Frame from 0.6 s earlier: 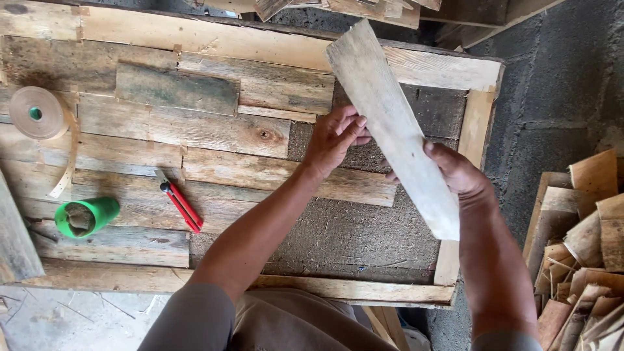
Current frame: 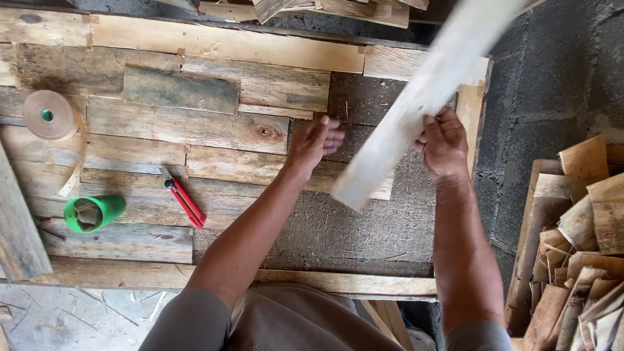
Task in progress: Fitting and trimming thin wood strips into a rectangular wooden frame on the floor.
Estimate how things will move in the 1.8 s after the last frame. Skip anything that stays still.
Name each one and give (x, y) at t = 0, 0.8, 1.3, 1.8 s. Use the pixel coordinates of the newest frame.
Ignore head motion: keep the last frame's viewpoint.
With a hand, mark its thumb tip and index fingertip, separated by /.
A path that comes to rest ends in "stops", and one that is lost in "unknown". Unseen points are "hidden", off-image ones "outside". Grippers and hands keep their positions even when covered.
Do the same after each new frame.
pale gray wood strip: (419, 98) (448, 110) (433, 103) (426, 101)
left hand: (325, 119)/(336, 123) (319, 116)/(327, 104) (315, 121)/(334, 103) (321, 125)/(333, 103)
right hand: (428, 116)/(422, 110) (436, 120)/(433, 117) (427, 114)/(424, 114) (421, 112)/(418, 119)

